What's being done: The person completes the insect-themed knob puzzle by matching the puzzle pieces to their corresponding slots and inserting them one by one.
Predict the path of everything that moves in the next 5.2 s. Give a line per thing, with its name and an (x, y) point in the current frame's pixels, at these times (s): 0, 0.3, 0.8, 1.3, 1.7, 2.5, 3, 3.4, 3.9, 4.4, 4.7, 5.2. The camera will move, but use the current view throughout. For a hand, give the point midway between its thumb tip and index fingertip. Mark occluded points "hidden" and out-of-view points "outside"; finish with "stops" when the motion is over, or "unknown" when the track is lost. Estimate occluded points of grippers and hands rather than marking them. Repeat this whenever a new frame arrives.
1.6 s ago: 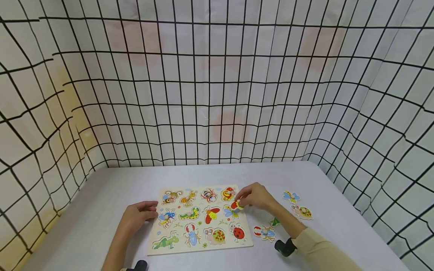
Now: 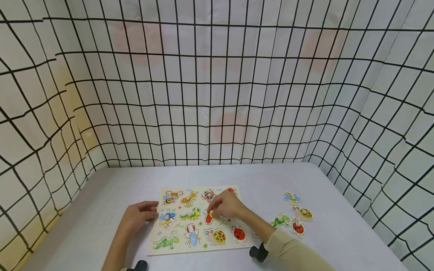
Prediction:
right hand: (214, 213) (213, 213) (213, 214) (214, 214) (213, 214) (218, 205) (237, 195) (253, 189) (276, 189) (290, 189) (293, 192) (294, 197)

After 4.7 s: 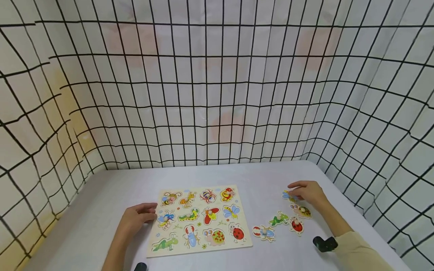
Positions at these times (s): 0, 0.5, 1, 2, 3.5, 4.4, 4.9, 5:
blue-winged dragonfly puzzle piece: (289, 196) (289, 196) (289, 196) (286, 194) (256, 200) (237, 208) (230, 212) (229, 212)
right hand: (291, 189) (292, 195) (293, 196) (290, 194) (260, 200) (241, 206) (235, 212) (234, 212)

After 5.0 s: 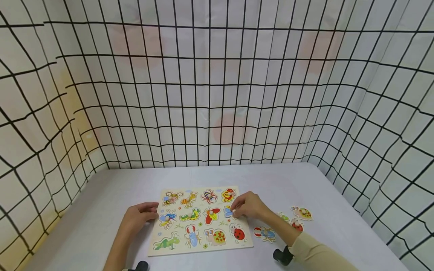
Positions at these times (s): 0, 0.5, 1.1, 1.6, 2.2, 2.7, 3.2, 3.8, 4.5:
green mantis puzzle piece: (284, 218) (284, 218) (284, 218) (284, 218) (284, 218) (284, 218) (279, 219) (278, 219) (268, 211)
right hand: (235, 212) (234, 212) (234, 212) (243, 207) (262, 208) (277, 213) (281, 219) (281, 219) (270, 213)

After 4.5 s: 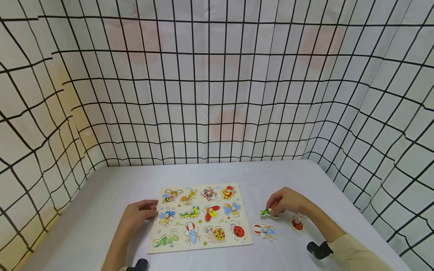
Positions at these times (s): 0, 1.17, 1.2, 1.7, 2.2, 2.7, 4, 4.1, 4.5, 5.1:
green mantis puzzle piece: (269, 212) (211, 214) (209, 215) (186, 226) (169, 235) (165, 240) stops
right hand: (271, 210) (215, 213) (214, 214) (191, 225) (175, 232) (170, 237) (171, 236) (175, 233) (198, 221) (231, 211)

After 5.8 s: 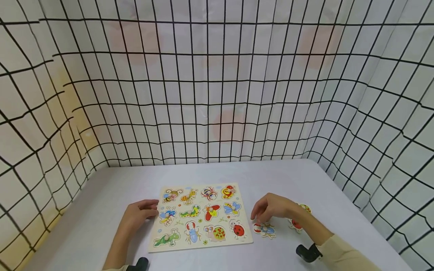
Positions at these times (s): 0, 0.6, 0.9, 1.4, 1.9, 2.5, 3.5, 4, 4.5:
blue and red stag beetle puzzle piece: (264, 230) (264, 229) (265, 229) (264, 228) (254, 222) (230, 222) (194, 232) stops
right hand: (257, 219) (266, 228) (267, 230) (266, 227) (255, 221) (231, 221) (197, 230) stops

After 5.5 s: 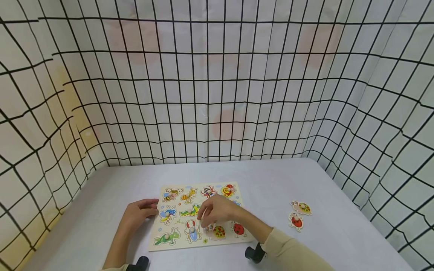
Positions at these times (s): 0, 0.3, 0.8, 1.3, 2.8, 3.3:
spotted yellow snail puzzle piece: (302, 208) (302, 208) (302, 208) (302, 208) (301, 206) (284, 203)
right hand: (204, 222) (220, 211) (255, 197) (287, 198) (303, 205) (286, 202)

